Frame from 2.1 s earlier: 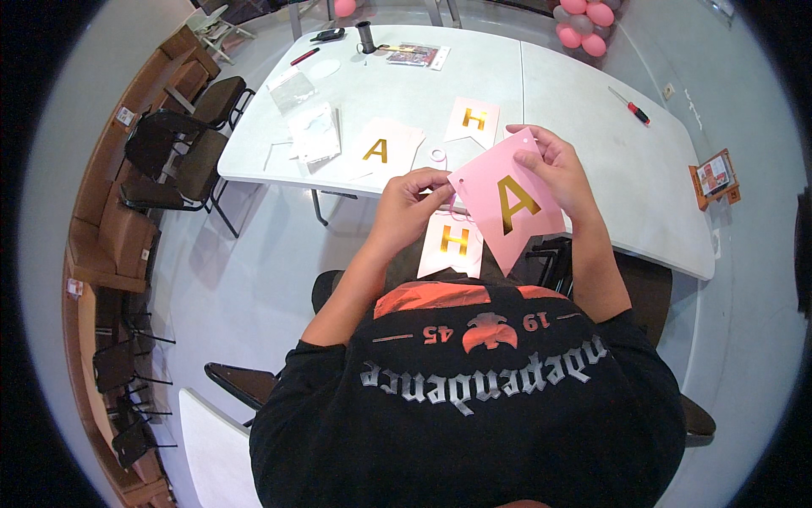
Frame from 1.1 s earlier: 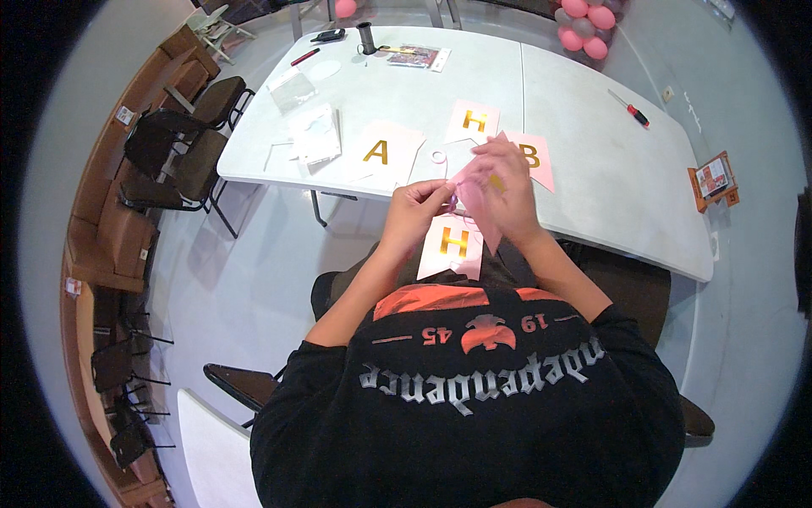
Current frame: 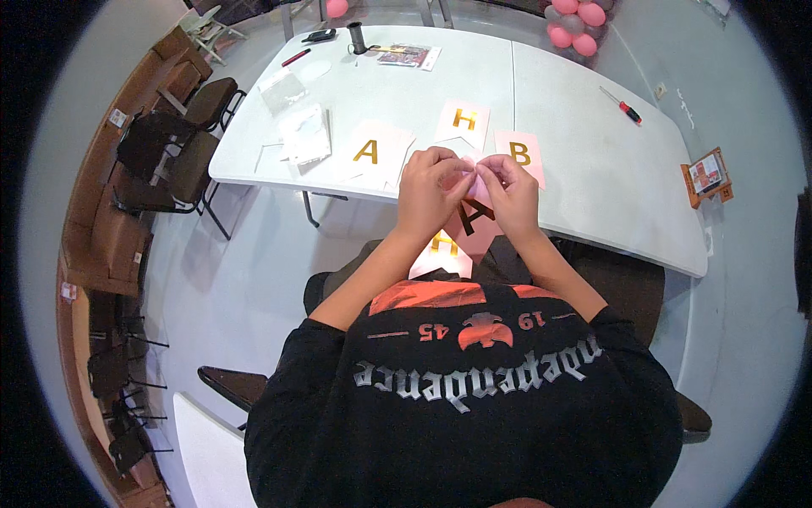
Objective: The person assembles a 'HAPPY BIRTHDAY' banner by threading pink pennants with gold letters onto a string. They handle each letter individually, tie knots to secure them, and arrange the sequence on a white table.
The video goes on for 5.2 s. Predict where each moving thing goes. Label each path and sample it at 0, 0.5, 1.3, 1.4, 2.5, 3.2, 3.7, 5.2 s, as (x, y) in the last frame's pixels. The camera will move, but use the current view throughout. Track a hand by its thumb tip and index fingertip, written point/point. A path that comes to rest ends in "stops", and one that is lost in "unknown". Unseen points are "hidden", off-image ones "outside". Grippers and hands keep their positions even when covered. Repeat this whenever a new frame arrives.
pink pennant with gold letter A: (476, 215) (472, 216) (464, 216) (460, 216) (453, 223) (452, 230) (444, 230) (451, 233)
thin pink ribbon: (471, 175) (466, 176) (460, 188) (460, 187) (461, 176) (461, 185) (461, 184) (451, 188)
left hand: (471, 177)/(465, 168) (463, 173)/(459, 170) (459, 177)/(436, 134) (458, 176)/(437, 134) (459, 179)/(439, 131) (457, 192)/(448, 142) (453, 190)/(452, 146) (448, 195)/(451, 143)
right hand: (482, 169)/(482, 168) (484, 172)/(488, 162) (481, 178)/(488, 164) (480, 180)/(485, 165) (475, 186)/(464, 176) (469, 188)/(463, 190) (468, 188)/(460, 185) (464, 190)/(453, 182)

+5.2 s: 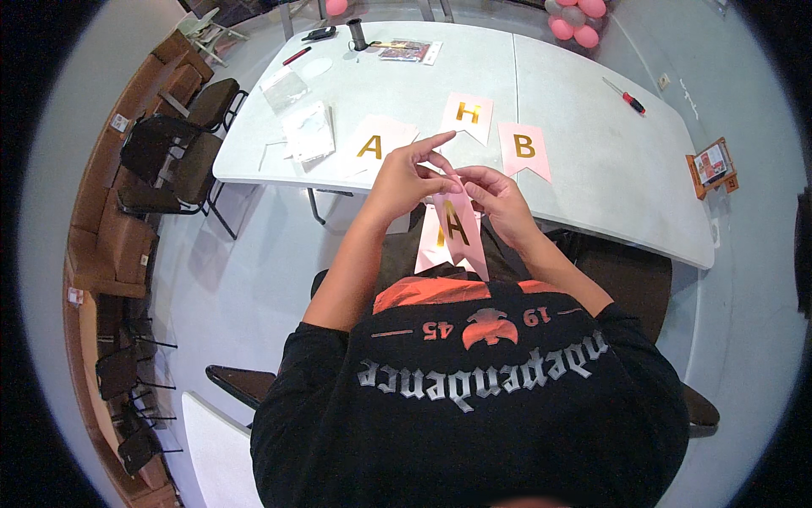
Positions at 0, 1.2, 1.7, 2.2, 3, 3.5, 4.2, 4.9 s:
pink pennant with gold letter A: (457, 226) (477, 232) (473, 229) (489, 234) (530, 187) stops
pink pennant with gold letter H: (435, 239) (435, 239) (435, 239) (450, 236) (468, 184) stops
thin pink ribbon: (455, 182) (458, 195) (467, 182) (555, 186) (553, 160) (513, 180) (517, 181) (524, 184)
pink pennant with gold letter A: (372, 146) (372, 146) (372, 146) (372, 146) (372, 146) (369, 148) (355, 107) (397, 85)
left hand: (453, 188)/(454, 136) (456, 192)/(458, 132) (457, 191)/(462, 141) (513, 202)/(525, 181) (496, 156)/(487, 136) (366, 159)/(339, 148) (339, 120)/(337, 121) (387, 164)/(353, 131)
right hand: (468, 183)/(458, 175) (465, 194)/(459, 187) (487, 160)/(475, 166) (720, 132)/(711, 130) (680, 150)/(677, 151) (648, 203)/(648, 200) (640, 205)/(639, 204) (634, 208)/(635, 208)

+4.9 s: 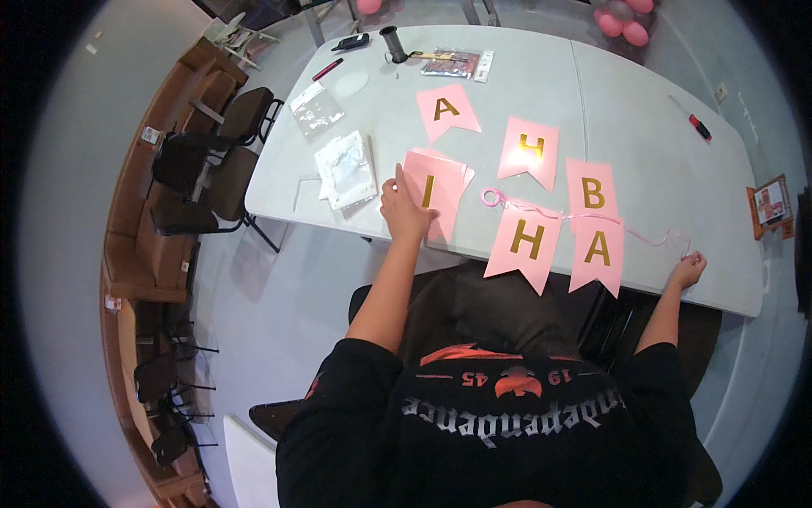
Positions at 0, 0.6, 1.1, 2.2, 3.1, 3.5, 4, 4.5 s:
thin pink ribbon: (584, 217) (583, 217) (580, 215) (527, 229) (533, 238) (558, 242) (592, 285) (581, 255)
pink pennant with gold letter I: (429, 192) (507, 97) (509, 108) stops
pink pennant with gold letter P: hidden (438, 189) (424, 192) (614, 301) (601, 329) (619, 310) (637, 314) (627, 290)
left hand: (438, 210)/(398, 171) (472, 127)/(438, 100) (425, 203)/(387, 176) (611, 267)/(620, 258) (602, 298)/(612, 287) (594, 255)/(599, 239) (616, 252)/(618, 255) (603, 241)/(596, 226)
right hand: (695, 254)/(695, 253) (694, 254)/(694, 253) (692, 252)/(692, 250) (638, 280)/(630, 268) (621, 307)/(612, 299) (653, 289)/(660, 259) (671, 286)/(688, 252) (654, 265)/(679, 239)

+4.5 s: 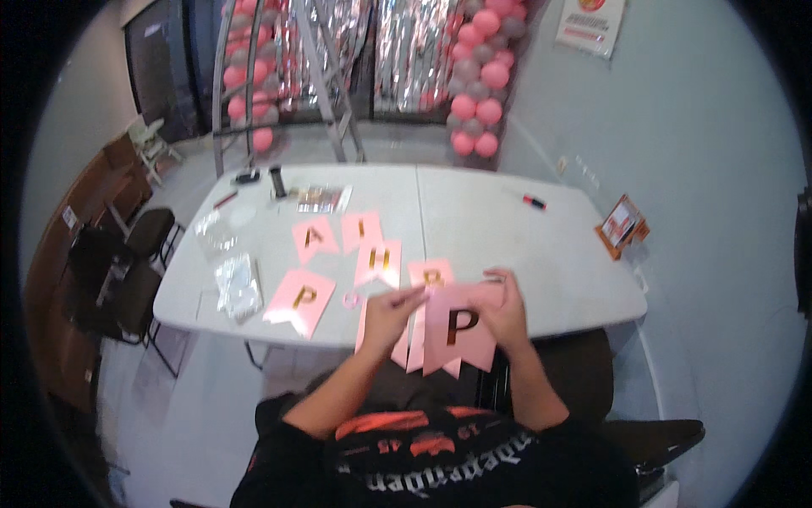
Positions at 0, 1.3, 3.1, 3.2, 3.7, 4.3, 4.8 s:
thin pink ribbon: (414, 311) (409, 317) (432, 307) (432, 309) (435, 313) (423, 318) (420, 316)
pink pennant with gold letter P: (459, 325) (441, 361) (438, 339) (438, 341) (436, 354) (451, 331) (446, 341)
left hand: (425, 295)/(422, 290) (418, 324)/(423, 330) (429, 308)/(429, 306) (435, 312)/(433, 310) (435, 315)/(437, 312) (436, 305)/(438, 306) (430, 308)/(431, 313)
right hand: (475, 300)/(488, 274) (429, 329)/(432, 324) (450, 303)/(449, 305) (449, 305)/(447, 308) (446, 306)/(437, 308) (447, 305)/(447, 296) (473, 293)/(476, 276)

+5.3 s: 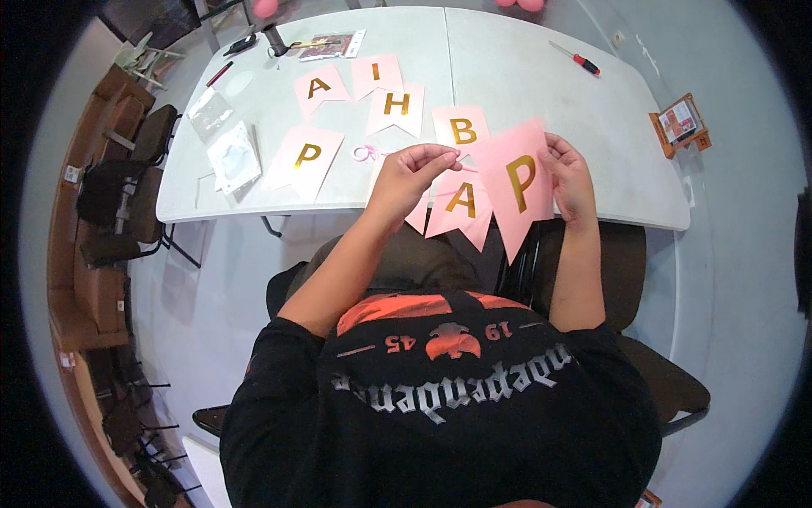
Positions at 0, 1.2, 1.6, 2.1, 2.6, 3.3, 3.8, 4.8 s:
thin pink ribbon: (450, 165) (437, 195) (436, 198) (437, 202) (435, 202) (436, 202) (435, 200) (442, 183)
pink pennant with gold letter P: (518, 182) (506, 188) (498, 191) (501, 192) (502, 194) (502, 194) (495, 194) (491, 220)
left hand: (453, 155)/(456, 157) (451, 163)/(455, 158) (452, 168)/(456, 170) (449, 168)/(456, 164) (451, 170)/(461, 167) (451, 175)/(456, 170) (444, 169)/(451, 154) (437, 178)/(447, 175)
right hand: (541, 149)/(534, 136) (527, 153)/(525, 142) (516, 155)/(512, 143) (518, 157)/(514, 147) (517, 158)/(512, 149) (516, 160)/(512, 148) (507, 161)/(506, 145) (455, 192)/(454, 174)

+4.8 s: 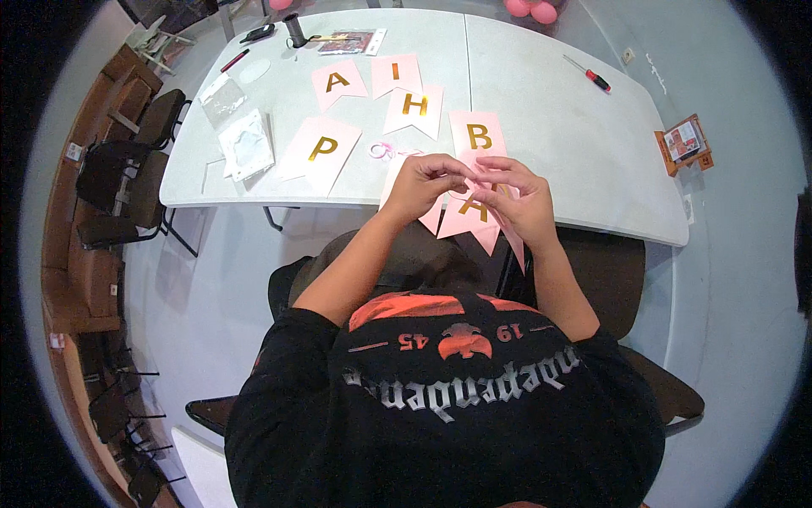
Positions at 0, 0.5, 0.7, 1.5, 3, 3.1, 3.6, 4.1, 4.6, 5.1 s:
thin pink ribbon: (464, 184) (471, 181) (482, 182) (479, 181) (487, 177) (488, 170) (462, 171) (472, 176) (473, 170) (481, 173)
pink pennant with gold letter P: (509, 224) (498, 196) (495, 167) (503, 204) (496, 202) (495, 198) (485, 207) stops
left hand: (458, 179)/(469, 178) (464, 178)/(470, 177) (466, 182)/(465, 183) (477, 198)/(480, 155) (479, 206)/(489, 175) (476, 210)/(486, 178) (477, 182)/(484, 185) (477, 185)/(482, 187) (474, 174)/(490, 180) (476, 171)/(484, 176)
right hand: (477, 194)/(477, 177) (488, 176)/(487, 178) (518, 161)/(512, 164) (509, 168)/(520, 160) (506, 178)/(510, 161) (505, 180)/(507, 163) (489, 190)/(494, 182) (488, 194)/(492, 185) (492, 186)/(500, 167) (489, 181)/(500, 171)

